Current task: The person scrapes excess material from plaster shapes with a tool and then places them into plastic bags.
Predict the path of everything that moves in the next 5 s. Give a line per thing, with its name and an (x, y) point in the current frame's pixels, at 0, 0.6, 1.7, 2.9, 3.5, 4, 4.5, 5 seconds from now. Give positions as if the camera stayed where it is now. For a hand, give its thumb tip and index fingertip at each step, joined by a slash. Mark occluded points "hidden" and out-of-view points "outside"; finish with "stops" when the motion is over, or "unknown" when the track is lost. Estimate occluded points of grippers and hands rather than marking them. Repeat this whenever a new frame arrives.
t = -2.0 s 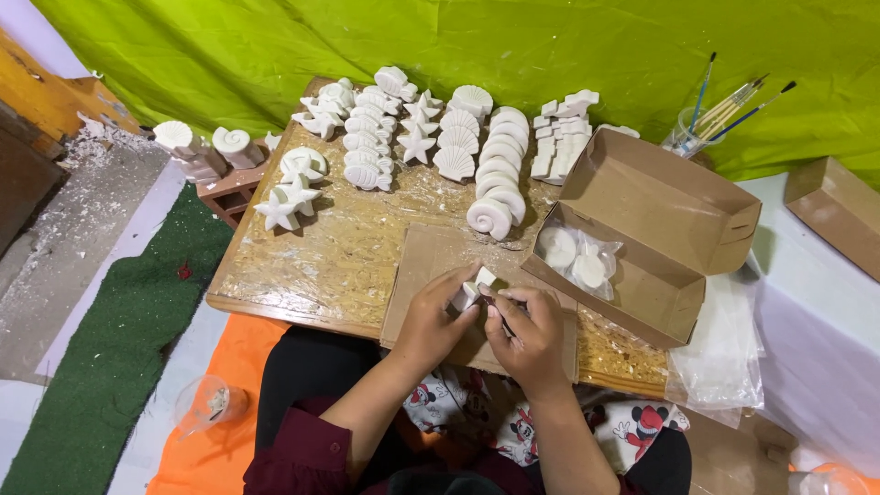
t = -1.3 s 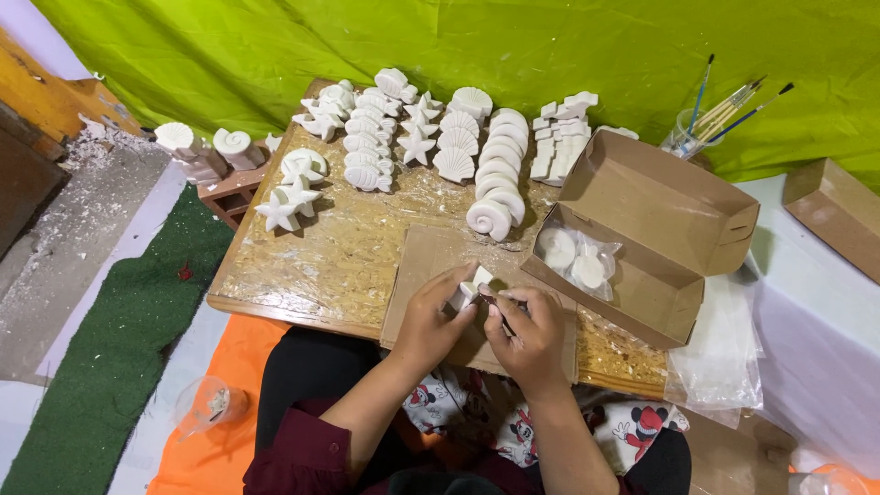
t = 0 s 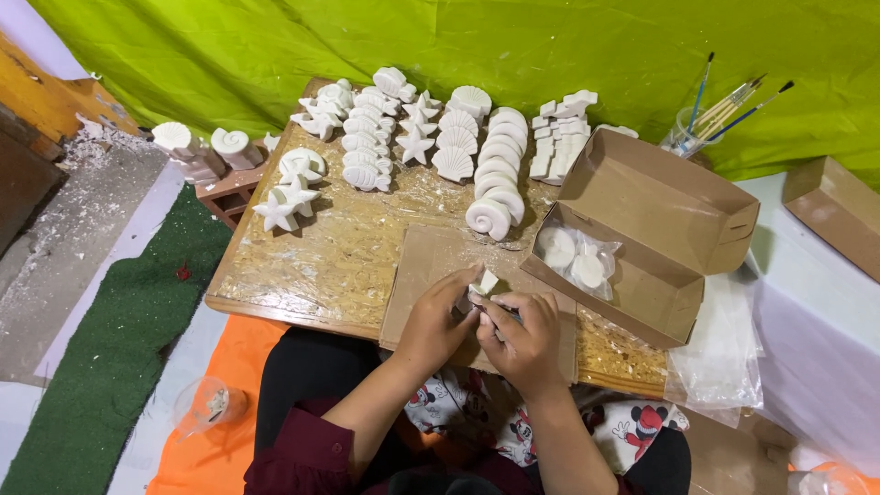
white plaster starfish: (481, 286) (456, 278) (464, 284) (463, 294) (465, 291) stops
left hand: (482, 312)/(485, 272) (468, 294)/(459, 252) (479, 302)/(470, 270) (467, 313)/(473, 278) (469, 312)/(473, 277) (469, 310)/(471, 275) (470, 310)/(468, 273) (481, 305)/(476, 274)
right hand: (484, 312)/(480, 305) (509, 314)/(502, 299) (501, 308)/(496, 292) (487, 322)/(481, 311) (484, 328)/(478, 321) (490, 316)/(486, 309) (484, 320)/(482, 316) (502, 300)/(499, 291)

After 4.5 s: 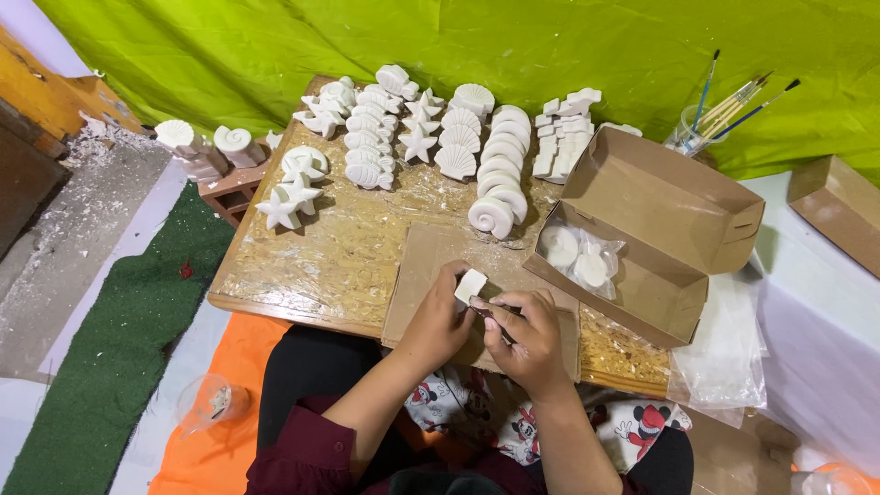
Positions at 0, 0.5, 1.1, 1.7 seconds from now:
small dark scraping tool: (491, 312) (507, 296) stops
right hand: (487, 318)/(485, 314) (505, 298)/(502, 289) (508, 295)/(508, 294) (507, 295)/(508, 294)

